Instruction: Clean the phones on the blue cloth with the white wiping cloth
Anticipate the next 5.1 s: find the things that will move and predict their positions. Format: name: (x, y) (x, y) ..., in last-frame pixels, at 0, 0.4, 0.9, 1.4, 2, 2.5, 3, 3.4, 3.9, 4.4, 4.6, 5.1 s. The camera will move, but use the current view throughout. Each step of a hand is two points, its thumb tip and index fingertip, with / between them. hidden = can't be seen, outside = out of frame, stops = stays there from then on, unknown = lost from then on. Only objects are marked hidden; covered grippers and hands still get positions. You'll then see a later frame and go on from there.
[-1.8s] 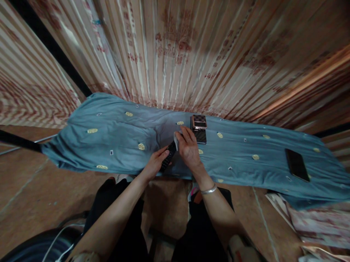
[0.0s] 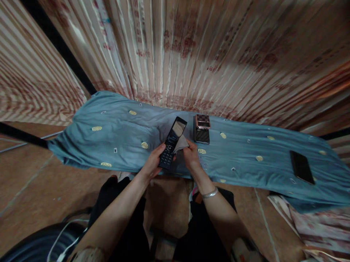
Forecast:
black flip phone: (173, 142) (170, 140) (169, 141) (172, 142) (169, 141) (173, 143) (170, 141) (166, 137) (158, 136) (159, 138) (163, 139) (165, 136)
white wiping cloth: (182, 143) (179, 145) (179, 145) (180, 146) (181, 147) (184, 149) (180, 146) (174, 151) (171, 154) (162, 156) (159, 156) (165, 151)
left hand: (167, 145)/(173, 145) (164, 143)/(171, 142) (162, 143)/(171, 142) (163, 146)/(174, 146) (161, 146)/(172, 145) (164, 148)/(176, 148) (163, 144)/(172, 142) (158, 141)/(166, 141) (152, 139)/(162, 135) (156, 140)/(167, 137) (158, 143)/(171, 138) (158, 141)/(165, 138)

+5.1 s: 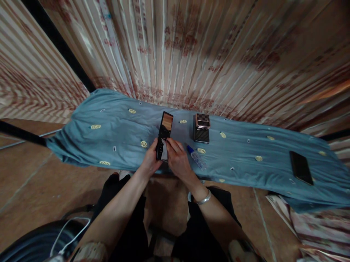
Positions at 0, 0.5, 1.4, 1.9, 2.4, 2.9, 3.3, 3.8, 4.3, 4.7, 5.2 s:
black flip phone: (164, 135) (168, 137) (167, 136) (171, 137) (162, 137) (161, 134) (167, 134) (160, 136) (167, 138) (174, 143) (173, 153)
white wiping cloth: (165, 150) (166, 145) (160, 155) (166, 153) (156, 162) (159, 158) (163, 145) (160, 154) (162, 153) (170, 147) (178, 141)
left hand: (157, 140)/(164, 137) (160, 142)/(166, 140) (155, 136)/(166, 137) (159, 138)/(171, 139) (146, 135)/(165, 136) (149, 135)/(165, 134) (159, 138)/(166, 136) (152, 135)/(159, 138) (155, 140)/(170, 137) (164, 143)/(173, 141) (167, 148)/(173, 156)
right hand: (169, 151)/(162, 140) (169, 146)/(162, 138) (161, 155)/(154, 145) (167, 150)/(161, 141) (157, 162)/(149, 152) (162, 158)/(154, 148) (167, 150)/(160, 137) (163, 156)/(156, 146) (165, 154)/(158, 143) (172, 153)/(164, 141) (179, 143)/(172, 133)

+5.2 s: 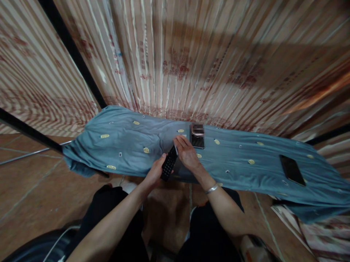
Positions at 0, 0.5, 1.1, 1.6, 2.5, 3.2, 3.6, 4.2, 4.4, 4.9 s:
black flip phone: (172, 156) (169, 155) (174, 156) (172, 152) (166, 144) (171, 149) (170, 147) (167, 146) stops
white wiping cloth: (177, 146) (172, 146) (181, 142) (182, 142) (174, 150) (172, 153) stops
left hand: (167, 151)/(172, 159) (165, 152)/(167, 159) (171, 153)/(173, 159) (165, 152)/(171, 154) (161, 145)/(165, 149) (170, 149)/(172, 150) (167, 148)/(171, 147) (165, 147)/(169, 146) (166, 148)/(169, 147) (163, 146)/(167, 146)
right hand: (178, 147)/(171, 139) (173, 147)/(167, 141) (185, 140)/(179, 133) (184, 136)/(181, 140) (172, 144)/(172, 149) (173, 146)/(172, 149) (174, 147)/(173, 150) (172, 148)/(172, 152) stops

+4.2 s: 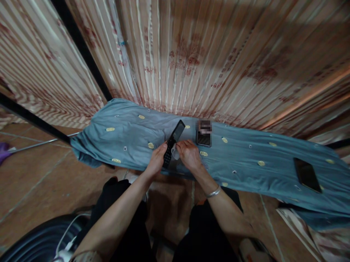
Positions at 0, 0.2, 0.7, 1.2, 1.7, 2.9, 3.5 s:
black flip phone: (172, 143) (173, 143) (172, 142) (170, 140) (170, 140) (159, 136) (158, 133)
white wiping cloth: (175, 152) (175, 152) (175, 150) (180, 144) (177, 146) hidden (171, 158)
left hand: (170, 143)/(173, 143) (171, 145)/(174, 144) (168, 143)/(172, 143) (163, 142)/(170, 143) (164, 141)/(168, 143) (153, 136)/(163, 133) (159, 135)/(157, 132)

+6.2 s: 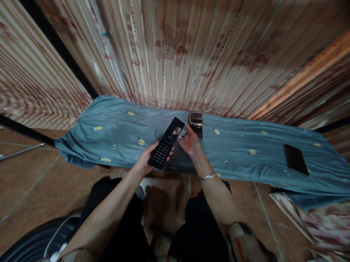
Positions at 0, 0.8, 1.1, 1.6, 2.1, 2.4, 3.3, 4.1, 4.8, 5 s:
black flip phone: (167, 143) (167, 146) (165, 145) (167, 146) (162, 143) (165, 145) (171, 144) (166, 144) (159, 144) (161, 147)
white wiping cloth: (183, 132) (179, 122) (161, 134) (176, 123) (162, 131) (175, 122) (189, 131) (183, 135) (159, 151) (171, 141)
left hand: (159, 143)/(170, 142) (161, 144)/(170, 145) (161, 143)/(162, 147) (163, 145)/(169, 144) (157, 143)/(163, 141) (159, 144)/(168, 143) (163, 144)/(173, 144) (159, 143)/(170, 141) (148, 137)/(165, 136) (151, 137)/(165, 136)
right hand: (185, 125)/(183, 124) (178, 130)/(174, 121) (164, 145)/(156, 137) (180, 133)/(174, 121) (168, 143)/(159, 132) (177, 134)/(172, 122) (188, 127)/(189, 129) (180, 132)/(180, 139) (164, 155)/(155, 154) (172, 146)/(167, 143)

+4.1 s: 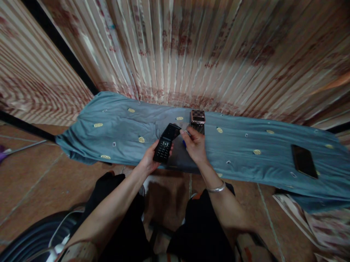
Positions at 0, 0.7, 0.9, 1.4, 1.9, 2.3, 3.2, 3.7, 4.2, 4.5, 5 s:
black flip phone: (166, 143) (159, 143) (161, 145) (162, 149) (162, 149) (166, 146) (168, 143) (167, 137) (170, 141) (161, 137) (158, 138)
white wiping cloth: (184, 133) (159, 149) (171, 139) (162, 139) (163, 137) (171, 136) (172, 133) (166, 139) (175, 131) (166, 138) (162, 146)
left hand: (159, 141)/(170, 139) (148, 135)/(166, 133) (151, 135)/(165, 134) (157, 133)/(166, 133) (160, 134)/(164, 135) (165, 132)/(173, 138) (167, 131)/(173, 131) (160, 127)/(168, 131) (169, 129)/(174, 130) (157, 127)/(163, 128) (150, 131)/(165, 130)
right hand: (181, 130)/(180, 137) (163, 154)/(154, 152) (172, 144)/(166, 142) (169, 149)/(160, 138) (169, 145)/(160, 136) (176, 141)/(168, 131) (168, 145)/(169, 133) (159, 155)/(161, 140) (172, 141)/(174, 128) (164, 148)/(166, 134) (164, 149)/(159, 144)

